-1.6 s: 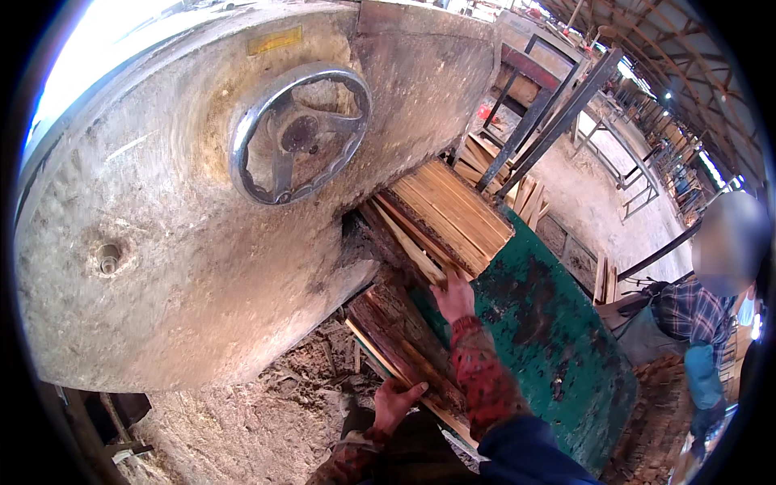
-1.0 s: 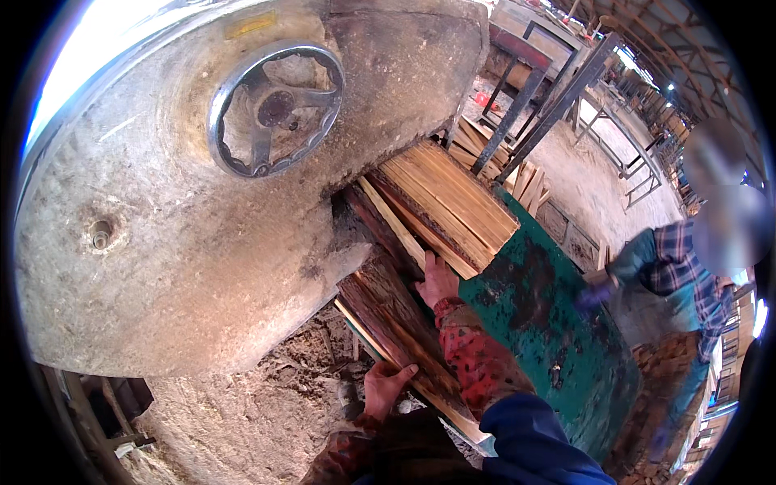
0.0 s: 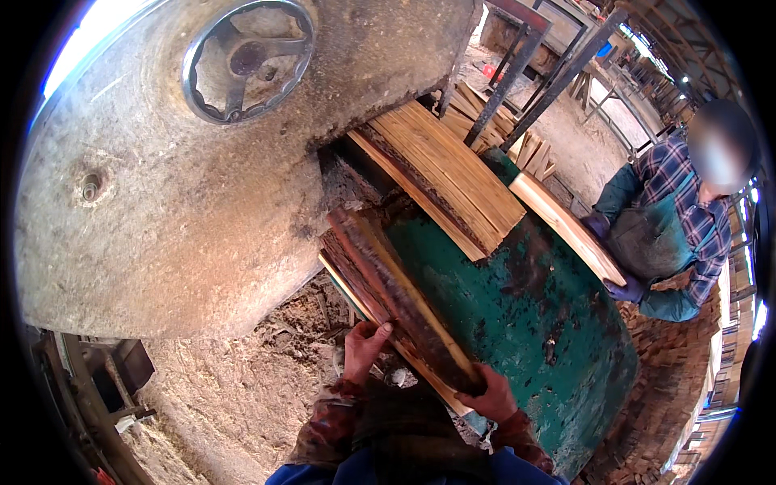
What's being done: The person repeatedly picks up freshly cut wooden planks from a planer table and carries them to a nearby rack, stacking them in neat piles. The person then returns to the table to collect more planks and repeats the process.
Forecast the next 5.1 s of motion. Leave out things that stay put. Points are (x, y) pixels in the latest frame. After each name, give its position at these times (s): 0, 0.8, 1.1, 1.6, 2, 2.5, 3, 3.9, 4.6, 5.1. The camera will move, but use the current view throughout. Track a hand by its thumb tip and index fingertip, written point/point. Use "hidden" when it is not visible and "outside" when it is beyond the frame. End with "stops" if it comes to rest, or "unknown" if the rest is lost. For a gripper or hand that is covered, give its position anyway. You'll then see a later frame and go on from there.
thick yellowish bark-edged slab: (410, 303) (398, 309) (399, 309) (398, 308) (400, 307) (398, 310) (394, 306) (398, 308) (399, 317) (399, 324)
tapered bark-edged plank: hidden hidden hidden hidden hidden (352, 137) (352, 137) (361, 155) (415, 206) (458, 260)
left hand: (389, 327)/(384, 329) (389, 327)/(385, 330) (388, 329)/(382, 326) (393, 326)/(387, 328) (398, 325)/(391, 325) (392, 332)/(386, 327) (394, 332)/(388, 325) (405, 333)/(394, 331) (398, 334)/(387, 332) (393, 328)/(384, 323)
right hand: (457, 394)/(473, 363) (445, 399)/(446, 376) (445, 398)/(443, 377) (442, 398)/(447, 371) (441, 392)/(449, 362) (434, 390)/(432, 376) (435, 385)/(436, 368) (365, 170)/(379, 158) (468, 291)/(483, 287) (476, 312)/(482, 296)

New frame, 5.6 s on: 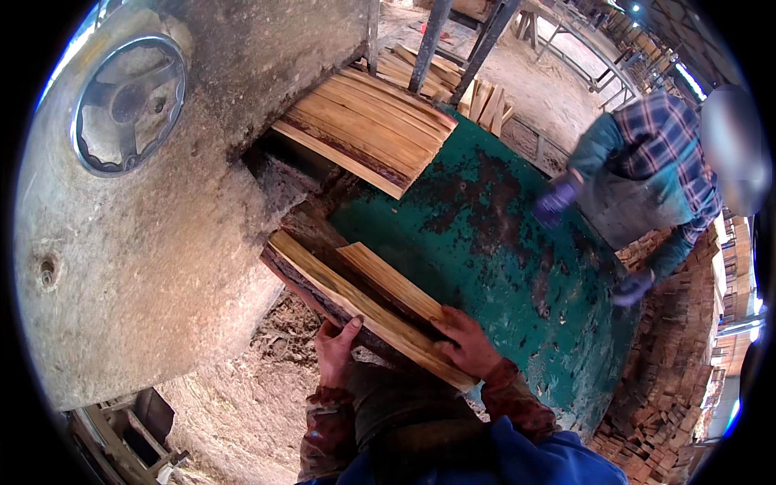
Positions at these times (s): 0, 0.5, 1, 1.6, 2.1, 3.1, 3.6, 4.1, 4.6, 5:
thick yellowish bark-edged slab: (366, 309) (364, 310) (361, 308) (351, 298) (346, 293) (351, 292) (361, 300) (360, 296) (358, 288) (357, 288)
tapered bark-edged plank: (398, 286) (383, 288) (392, 290) (411, 287) (411, 287) (411, 287) (385, 268) hidden hidden hidden
thin bark-edged plank: hidden hidden hidden hidden hidden hidden (283, 142) (283, 142) (287, 147) (284, 159)
left hand: (358, 319)/(352, 312) (359, 319)/(352, 313) (357, 318)/(351, 321) (355, 321)/(345, 322) (349, 328)/(351, 327) (359, 328)/(358, 321) (364, 328)/(362, 324) (370, 327)/(366, 327) stops
right hand: (439, 343)/(438, 317) (429, 337)/(424, 312) (420, 341)/(420, 315) (405, 361)/(411, 322) (400, 356)/(399, 315) (402, 355)/(404, 315) (387, 297)/(391, 262) (326, 178)/(341, 155) (318, 175)/(332, 158) (322, 181)/(335, 173)

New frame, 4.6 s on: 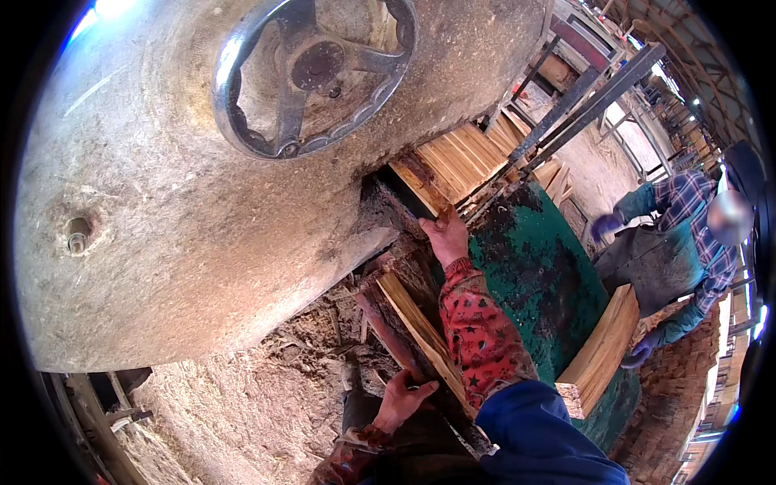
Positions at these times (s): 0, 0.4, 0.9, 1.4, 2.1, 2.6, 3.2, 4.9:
bundle of dark bark slabs: (410, 354) (406, 357) (412, 365) (414, 367) (415, 371) (413, 366) (414, 366) (417, 371)
thick yellowish bark-edged slab: (427, 339) (426, 340) (436, 356) (436, 359) (437, 362) (435, 357) stops
thin bark-edged plank: (418, 190) (410, 200) (455, 238) (475, 258) (471, 347) (463, 339) (467, 348) (463, 353)
right hand: (421, 221)/(436, 207) (423, 228)/(433, 223) (502, 310)/(507, 311) (503, 317)/(514, 300) (498, 398)/(505, 378) (480, 394)/(495, 367) (479, 396)/(494, 375) (476, 398)/(491, 377)

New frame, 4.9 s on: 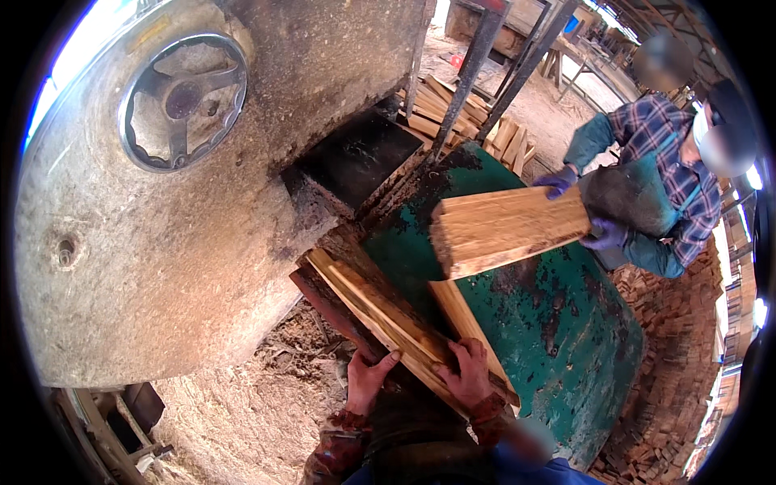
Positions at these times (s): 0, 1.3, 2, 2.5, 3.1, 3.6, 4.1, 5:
tapered bark-edged plank: (470, 333) (432, 327) (426, 316) stops
flat orange-brown plank: hidden hidden (321, 160) (321, 160) (329, 169) (340, 176) (395, 210) (409, 247)
right hand: (439, 366)/(451, 342) (453, 343)/(457, 329) (420, 325)/(426, 296) (359, 215)/(368, 188) (352, 200)/(361, 166) (376, 197)/(389, 193) (478, 280)/(490, 278) (467, 268)/(474, 278)

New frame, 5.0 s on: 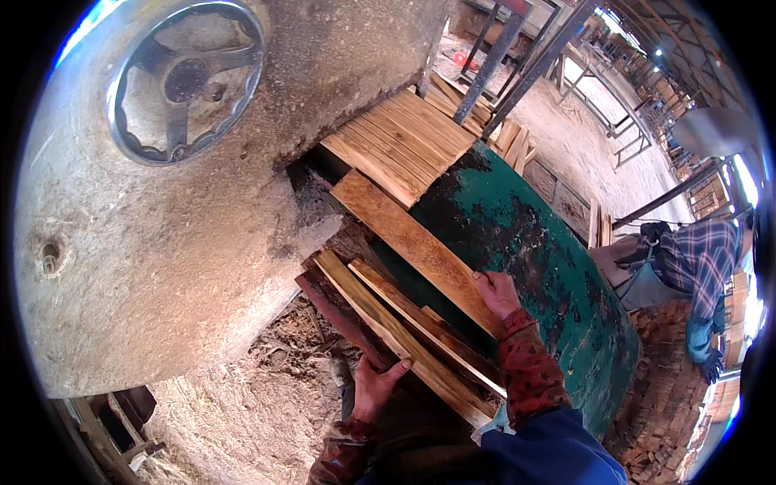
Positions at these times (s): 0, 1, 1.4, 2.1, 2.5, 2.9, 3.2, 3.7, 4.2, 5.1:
bundle of dark bark slabs: (373, 349) (372, 351) (372, 350) (373, 351) (374, 351) (376, 355) (376, 358) (377, 357) (391, 355) (379, 361)
flat orange-brown plank: (422, 251) (445, 271) (456, 274) (500, 300) (520, 336) (535, 353) (629, 392) outside (452, 481) hidden
left hand: (409, 360)/(393, 351) (406, 361)/(390, 350) (405, 361)/(388, 348) (404, 360)/(388, 346) (404, 360)/(388, 345) (397, 358)/(387, 343) (393, 354)/(381, 342) (381, 337)/(380, 334) (361, 328)/(389, 341) (376, 342)/(376, 336)
right hand: (477, 274)/(482, 283) (493, 306)/(506, 305) (461, 290)/(472, 278) (516, 321)/(524, 310) (544, 355)/(553, 345) (556, 385)/(567, 376) (594, 433)/(604, 431) outside (448, 470)/(445, 473) (457, 443)/(455, 440)

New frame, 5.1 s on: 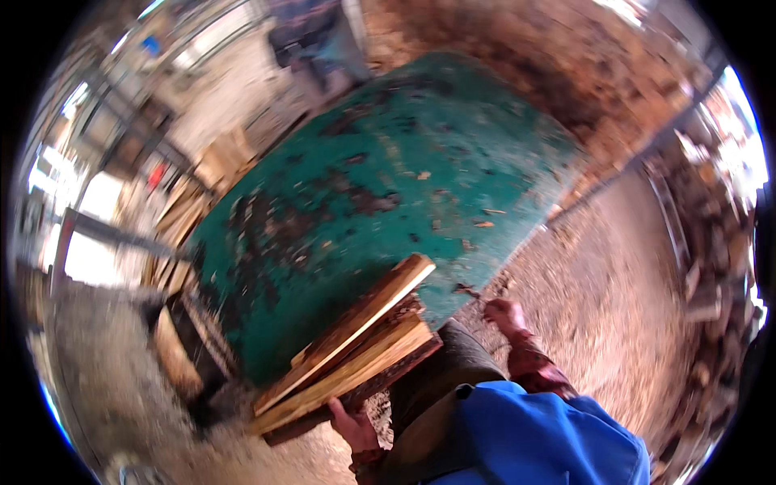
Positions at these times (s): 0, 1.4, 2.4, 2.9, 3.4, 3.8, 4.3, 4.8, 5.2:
bundle of dark bark slabs: (354, 395) (328, 402) (330, 402) (336, 407) (335, 406) (336, 406) (338, 406) stops
thick yellowish bark-edged slab: (346, 378) (306, 387) (327, 379) (328, 386) hidden hidden hidden hidden hidden
thin bark-edged plank: (349, 333) (349, 333) (349, 333) (349, 333) (349, 333) (363, 309) (355, 322) (381, 328) (412, 339)
wide plank with dark streak: hidden (205, 378) (221, 367) (278, 343) (325, 375) (320, 382) (324, 382) (328, 384) (337, 389)
left hand: (329, 403)/(334, 390) (356, 377)/(350, 377) (347, 383)/(341, 381) (343, 388)/(341, 386) (342, 389)/(339, 387) (342, 389)/(339, 388) (342, 392)/(341, 391) (339, 399)/(346, 394) (339, 407)/(345, 395)
right hand: (486, 307)/(484, 307) (229, 382)/(216, 359) (256, 344)/(251, 330) (347, 297)/(343, 281) (407, 324)/(401, 307) (388, 317)/(373, 299) (353, 355)/(331, 317) (355, 373)/(350, 330) (368, 383)/(368, 342)

